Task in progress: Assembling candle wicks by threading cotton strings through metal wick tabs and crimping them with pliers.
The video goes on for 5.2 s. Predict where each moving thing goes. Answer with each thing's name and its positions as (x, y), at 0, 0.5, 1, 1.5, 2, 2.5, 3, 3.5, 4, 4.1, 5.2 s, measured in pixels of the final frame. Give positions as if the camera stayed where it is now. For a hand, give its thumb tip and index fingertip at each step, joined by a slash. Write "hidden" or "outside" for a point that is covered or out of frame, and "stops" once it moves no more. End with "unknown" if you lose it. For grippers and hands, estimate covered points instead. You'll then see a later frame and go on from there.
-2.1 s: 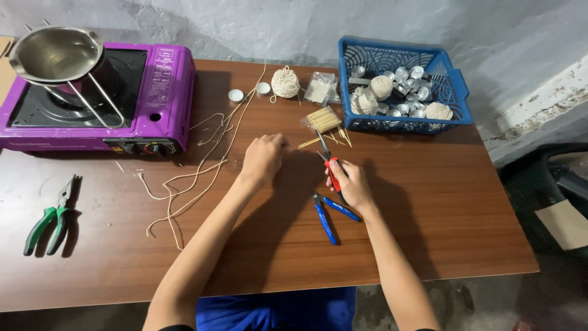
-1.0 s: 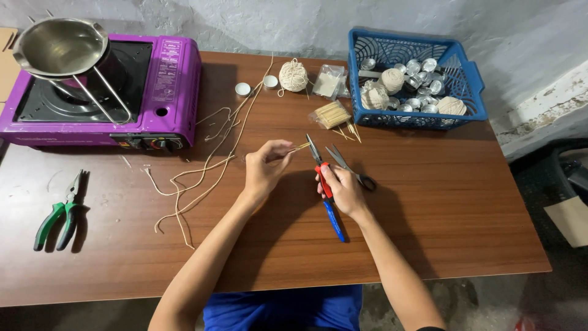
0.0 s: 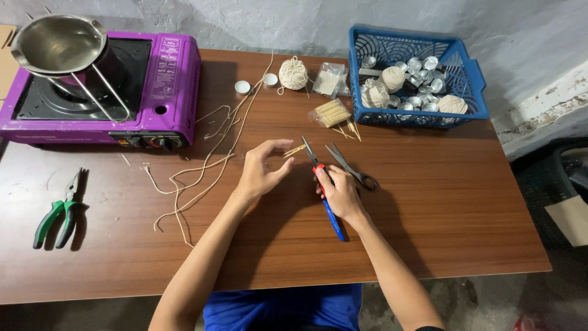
left hand: (295, 161)/(292, 142) (294, 156)/(293, 150) (292, 162)/(294, 148) (296, 159)/(294, 150) (287, 159)/(289, 153) (287, 157)/(292, 152) (290, 158)/(292, 150) (286, 157)/(287, 156) stops

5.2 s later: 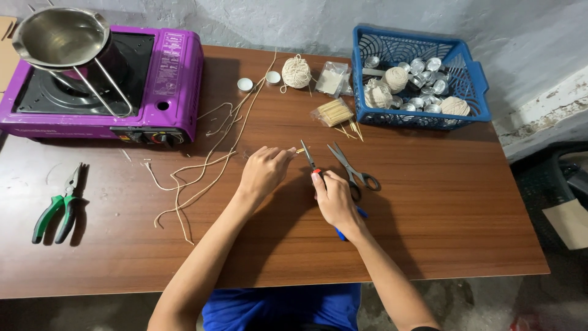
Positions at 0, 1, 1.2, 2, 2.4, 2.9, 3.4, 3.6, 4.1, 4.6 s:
left hand: (291, 154)/(290, 155) (290, 153)/(288, 155) (289, 153)/(289, 154) (286, 152)/(287, 154) (288, 152)/(289, 153) (291, 156)/(293, 154) (289, 154)/(287, 157) (290, 155)/(288, 158) (288, 161)/(293, 146) (292, 159)/(292, 143)
right hand: (314, 174)/(317, 195) (315, 171)/(309, 180) (314, 172)/(310, 182) (313, 171)/(312, 188) (314, 172)/(317, 190) (315, 173)/(316, 190) (313, 173)/(313, 191) (312, 174)/(313, 191) (315, 173)/(313, 194) (315, 171)/(310, 196)

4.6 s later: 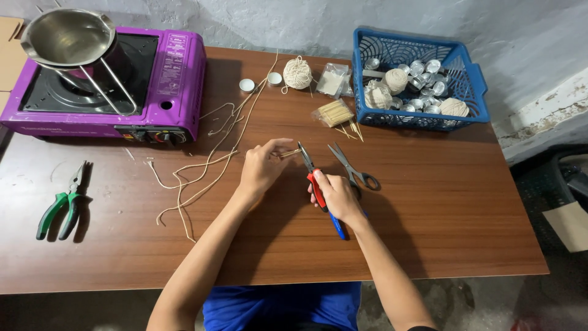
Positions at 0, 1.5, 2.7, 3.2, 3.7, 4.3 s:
red-handled needle-nose pliers: (312, 175) (316, 170) (389, 162) (394, 163) stops
pair of wooden toothpicks: (290, 154) (296, 146) (305, 155) (310, 163) stops
left hand: (293, 159)/(293, 143) (291, 153)/(292, 144) (297, 162)/(298, 153) (303, 169)/(303, 161) (302, 170)/(305, 165) (304, 172)/(305, 168)
right hand: (315, 170)/(310, 195) (316, 168)/(316, 189) (378, 163)/(389, 154) (319, 162)/(317, 160) (317, 166)/(316, 163) (316, 167)/(316, 166)

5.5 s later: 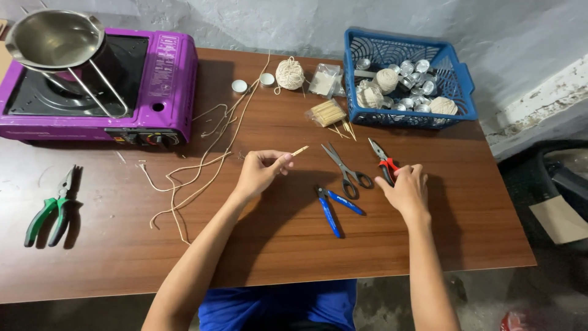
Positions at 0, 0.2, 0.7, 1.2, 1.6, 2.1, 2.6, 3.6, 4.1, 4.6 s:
red-handled needle-nose pliers: (387, 163) (386, 161) (353, 169) (310, 171) (306, 172) (305, 172) (306, 174) (321, 164) (306, 167) (299, 172)
pair of wooden toothpicks: (298, 152) (298, 152) (294, 146) (290, 150) (290, 150) (289, 149) (289, 151) (300, 144) (287, 147) (285, 151)
left hand: (289, 156)/(292, 157) (290, 157)/(292, 158) (288, 153)/(289, 152) (284, 155)/(283, 154) (283, 155)/(283, 158) (281, 155)/(281, 156) (280, 157)/(281, 157) (269, 219)/(252, 224) (278, 153)/(274, 145) (272, 156)/(276, 152)
right hand: (377, 180)/(398, 178) (382, 177)/(394, 176) (361, 178)/(348, 183) (318, 180)/(312, 191) (313, 179)/(311, 194) (314, 181)/(309, 192) (316, 183)/(309, 190) (325, 175)/(320, 183) (313, 177)/(307, 185) (307, 184)/(300, 192)

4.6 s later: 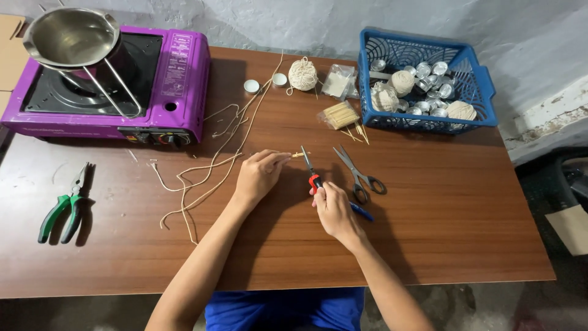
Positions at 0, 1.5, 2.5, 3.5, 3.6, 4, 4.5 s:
red-handled needle-nose pliers: (313, 178) (310, 180) (330, 165) (318, 162) (317, 162) (317, 159) (311, 157)
pair of wooden toothpicks: (298, 154) (293, 155) (292, 172) (289, 180) (289, 180) (289, 180) (293, 171)
left hand: (286, 161)/(289, 157) (283, 159)/(288, 157) (286, 172)/(282, 175) outside outside (275, 184)/(275, 171) (281, 171)/(275, 169)
right hand: (321, 190)/(313, 198) (316, 190)/(309, 199) (329, 175)/(335, 180) (323, 176)/(330, 171) (322, 176)/(330, 170) (318, 174)/(328, 165) (316, 171)/(314, 157)

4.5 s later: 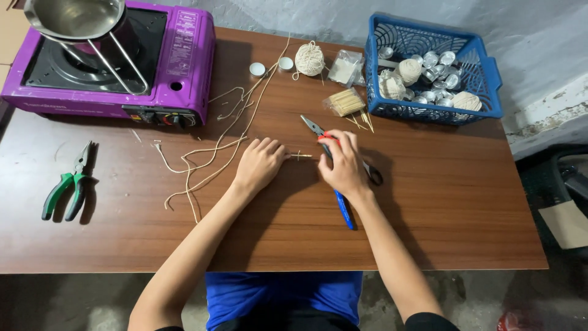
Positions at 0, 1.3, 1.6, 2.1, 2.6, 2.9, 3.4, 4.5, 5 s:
pair of wooden toothpicks: (299, 155) (305, 157) (305, 157) (297, 183) (292, 211) (288, 205) hidden (295, 164) (296, 164)
aluminium tealight cup: (386, 52) (386, 52) (386, 52) (386, 52) (375, 80) (378, 70) (309, 171) (305, 187) (301, 188)
left hand: (287, 155)/(280, 153) (298, 160)/(298, 156) (298, 159)/(300, 155) (293, 187)/(288, 185) (284, 210)/(282, 211) (280, 206)/(277, 205) (302, 191)/(304, 164) (304, 197)/(305, 178) (286, 168)/(283, 163)
right hand: (322, 156)/(321, 141) (311, 157)/(311, 156) (311, 156)/(311, 155) (405, 96)/(406, 93) (376, 96)/(367, 87) (375, 81)/(376, 81) (313, 181)/(311, 178) (311, 182)/(307, 177) (304, 180)/(304, 177)

